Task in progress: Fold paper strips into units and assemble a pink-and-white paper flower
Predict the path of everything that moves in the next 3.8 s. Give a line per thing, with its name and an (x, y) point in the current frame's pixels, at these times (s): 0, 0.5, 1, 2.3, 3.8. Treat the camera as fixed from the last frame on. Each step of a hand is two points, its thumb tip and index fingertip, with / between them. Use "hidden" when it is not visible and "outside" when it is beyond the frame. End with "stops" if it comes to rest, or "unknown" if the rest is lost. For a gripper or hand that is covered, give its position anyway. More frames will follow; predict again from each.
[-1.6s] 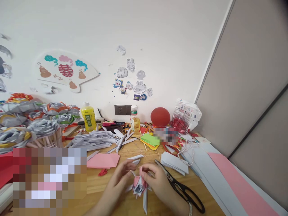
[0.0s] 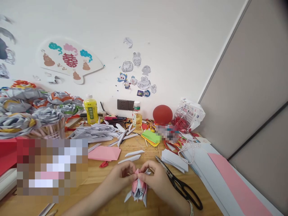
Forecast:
pink-and-white paper flower: (139, 187) (138, 196) (138, 195) (133, 193) (133, 184)
left hand: (142, 175)/(136, 177) (141, 183)/(134, 182) (138, 181)/(134, 183) (137, 174)/(130, 177) (132, 166)/(128, 171)
right hand: (139, 175)/(140, 173) (136, 183)/(140, 181) (138, 181)/(139, 180) (135, 184)/(131, 187) (138, 187)/(132, 172)

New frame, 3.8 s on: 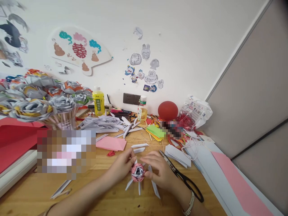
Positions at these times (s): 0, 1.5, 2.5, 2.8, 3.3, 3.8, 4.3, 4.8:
pink-and-white paper flower: (138, 172) (137, 173) (140, 169) (144, 164) (147, 160) (147, 163) (147, 162) (146, 160)
left hand: (137, 157)/(134, 161) (140, 157)/(134, 162) (139, 156)/(134, 162) (142, 156)/(141, 176) (149, 170)/(144, 185) (150, 174)/(143, 191) (143, 162)/(141, 175) (140, 169)/(141, 175)
right hand: (143, 176)/(138, 162) (138, 184)/(137, 168) (138, 176)/(137, 166) (143, 173)/(141, 160) (147, 165)/(145, 155) (147, 166)/(145, 159) (144, 168)/(145, 154) (148, 164)/(147, 153)

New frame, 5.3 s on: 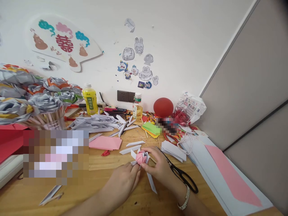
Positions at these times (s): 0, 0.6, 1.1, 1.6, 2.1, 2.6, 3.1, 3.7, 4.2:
pink-and-white paper flower: (142, 158) (142, 159) (144, 160) (144, 161) (143, 159) (145, 165) (143, 170) (143, 166) (140, 159)
left hand: (137, 170)/(139, 175) (140, 163)/(139, 176) (137, 171)/(138, 174) (137, 174)/(140, 176) (137, 166)/(136, 170) (139, 169)/(138, 175) (136, 157)/(130, 169) (134, 156)/(131, 167) (137, 163)/(140, 154)
right hand: (142, 164)/(141, 150) (141, 167)/(140, 152) (139, 168)/(140, 152) (141, 165)/(139, 155) (140, 168)/(138, 152) (142, 170)/(139, 162) (140, 175)/(138, 170) (139, 181)/(138, 158) (143, 167)/(143, 154)

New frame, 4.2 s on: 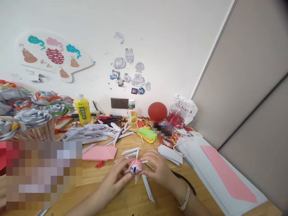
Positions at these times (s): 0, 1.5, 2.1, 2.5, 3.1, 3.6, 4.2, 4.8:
pink-and-white paper flower: (136, 167) (130, 173) (130, 175) (127, 171) (128, 169) (126, 170) (127, 169) (126, 167)
left hand: (133, 171)/(136, 162) (131, 173)/(133, 170) (131, 171)/(128, 176) (130, 170)/(134, 163) (131, 170)/(134, 158) (131, 171)/(133, 161) (131, 171)/(134, 162) (129, 171)/(130, 158)
right hand: (138, 175)/(138, 162) (139, 168)/(136, 167) (142, 166)/(140, 167) (143, 166)/(140, 167) (142, 167)/(139, 169) (155, 147)/(152, 141) (169, 136)/(165, 134) (145, 155)/(140, 156)

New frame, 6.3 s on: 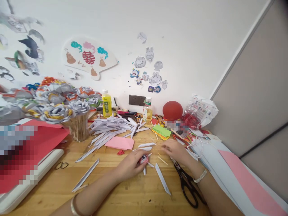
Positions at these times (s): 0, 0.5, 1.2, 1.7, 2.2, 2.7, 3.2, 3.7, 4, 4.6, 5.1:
short wooden stick: (163, 161) (164, 161) (151, 159) (152, 154) (151, 162) (149, 161) hidden hidden hidden hidden hidden
left hand: (147, 162)/(151, 157) (146, 159)/(150, 153) (145, 165)/(149, 150) (148, 167)/(149, 149) (147, 163)/(150, 157) (147, 163)/(151, 161) stops
right hand: (164, 148)/(162, 150) (162, 156)/(164, 154) (153, 157)/(152, 158) (154, 155)/(152, 156) (151, 162)/(149, 162) (149, 163)/(150, 164) (149, 163)/(149, 165) (150, 161)/(149, 162) (150, 162)/(150, 165) (149, 161)/(149, 162) (148, 162)/(150, 162)

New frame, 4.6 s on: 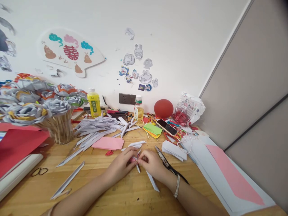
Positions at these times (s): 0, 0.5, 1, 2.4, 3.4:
left hand: (137, 161)/(138, 162) (136, 163)/(140, 161) (137, 163)/(138, 158) (138, 162)/(141, 155) (138, 163)/(141, 155)

